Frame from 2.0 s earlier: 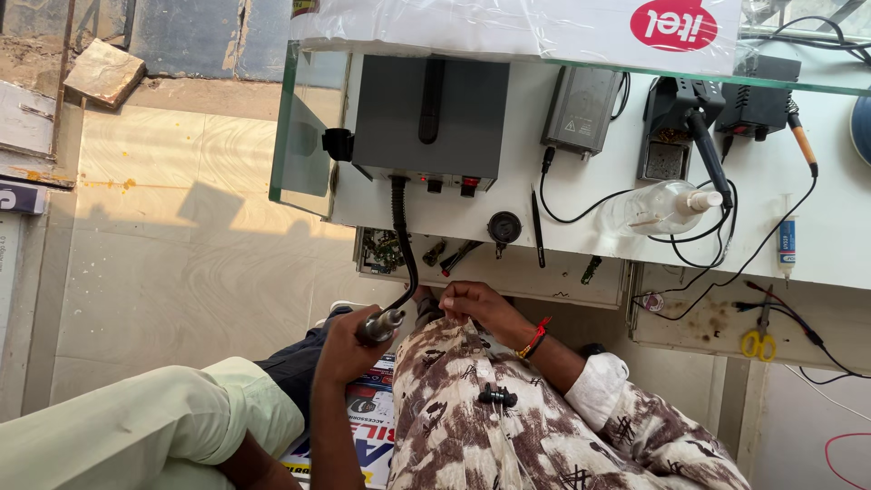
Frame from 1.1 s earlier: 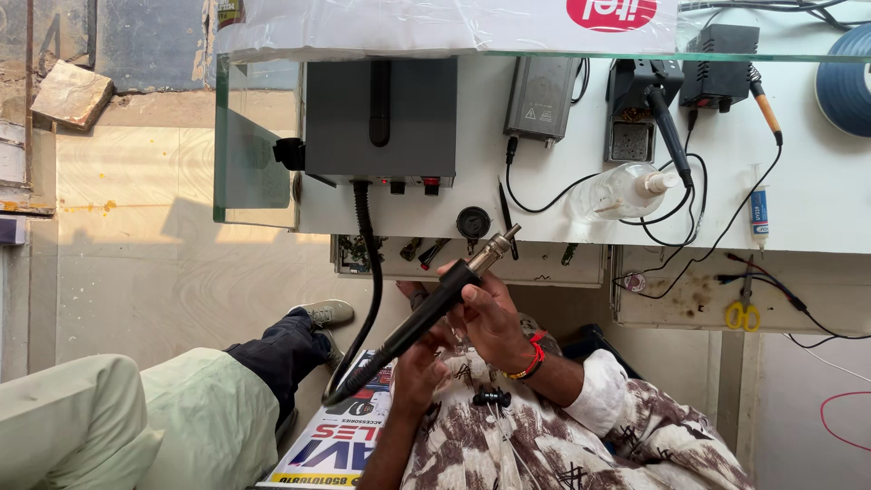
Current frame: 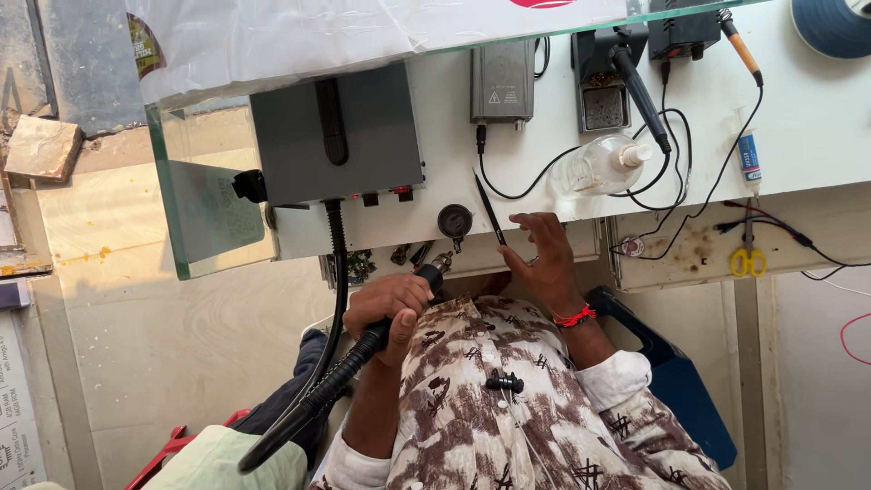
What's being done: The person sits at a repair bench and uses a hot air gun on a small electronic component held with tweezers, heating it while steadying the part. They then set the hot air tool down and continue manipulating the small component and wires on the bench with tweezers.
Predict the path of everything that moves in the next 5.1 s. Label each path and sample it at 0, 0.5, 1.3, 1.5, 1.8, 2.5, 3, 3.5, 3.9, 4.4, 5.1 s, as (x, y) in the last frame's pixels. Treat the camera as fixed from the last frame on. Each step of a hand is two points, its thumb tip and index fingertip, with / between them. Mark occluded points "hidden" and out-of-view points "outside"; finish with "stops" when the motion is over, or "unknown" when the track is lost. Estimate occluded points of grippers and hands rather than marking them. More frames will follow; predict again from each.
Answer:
black tweezers: (490, 210) (496, 220) (548, 254) (539, 242) (525, 238) (520, 269) (508, 303) (500, 299) (494, 298) (486, 303) (476, 303)
right hand: (504, 247)/(515, 220) (502, 237)/(504, 220) (553, 259)/(558, 251) (534, 245)/(544, 239) (503, 233)/(513, 228) (509, 271)/(520, 263) (500, 300)/(505, 292) (488, 296)/(498, 287) (486, 297)/(492, 287) (477, 301)/(486, 292) (469, 302)/(479, 295)

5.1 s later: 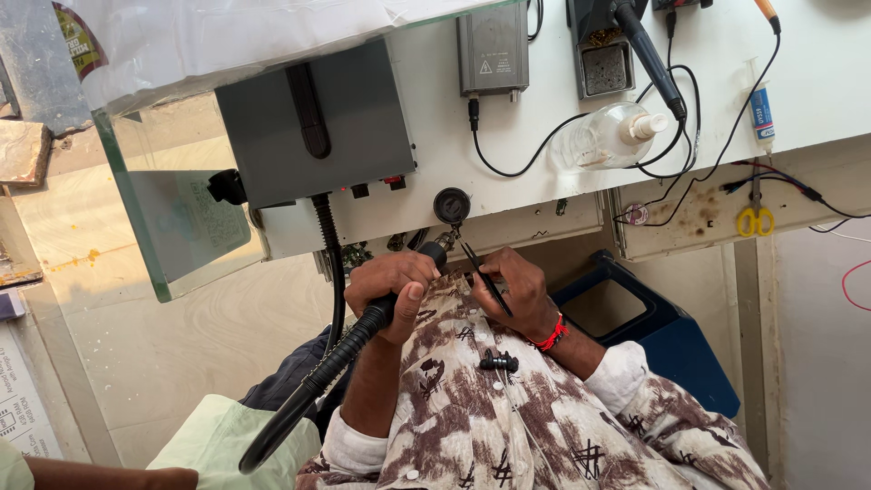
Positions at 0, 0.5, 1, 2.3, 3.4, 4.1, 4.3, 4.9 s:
black hot air gun handpiece: (404, 284) (404, 281) (407, 274) (409, 265) stops
left hand: (421, 280)/(413, 300) (421, 277)/(409, 296) (426, 272)/(413, 291) stops

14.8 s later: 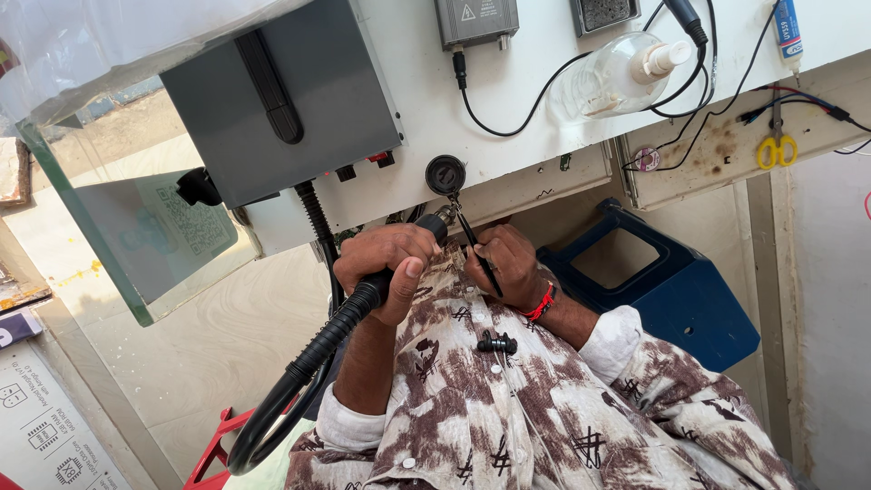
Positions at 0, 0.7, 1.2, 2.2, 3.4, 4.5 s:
black tweezers: (479, 250) (478, 251) (477, 251) (480, 250) (478, 247) (515, 241)
right hand: (472, 249)/(484, 253) (471, 249)/(484, 256) (469, 249)/(480, 255) (472, 247)/(486, 250) (468, 247)/(482, 251) (509, 244)/(514, 234)

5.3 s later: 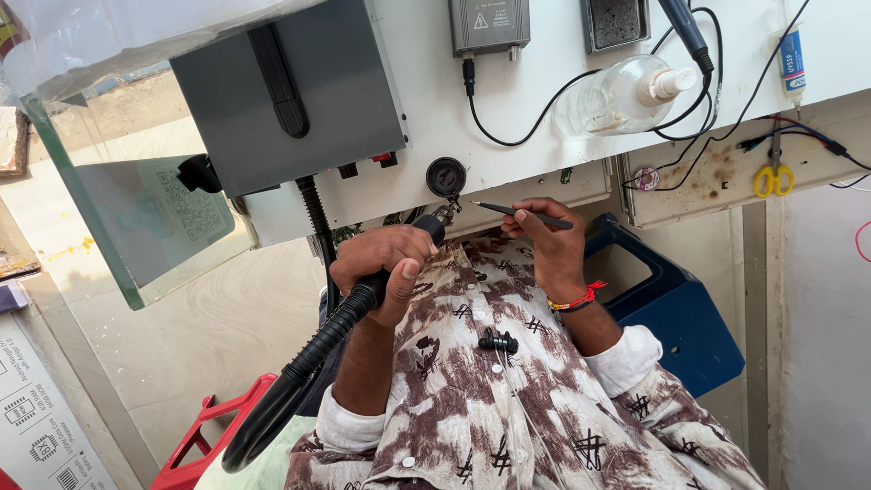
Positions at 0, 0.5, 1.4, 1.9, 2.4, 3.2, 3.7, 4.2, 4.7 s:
black tweezers: (524, 215) (493, 227) (513, 240) (492, 252) (487, 253) (483, 250) stops
right hand: (520, 213)/(516, 205) (488, 225)/(488, 216) (500, 239)/(504, 227) (482, 249)/(493, 241) (475, 252)/(490, 244) (476, 251)/(487, 244) stops

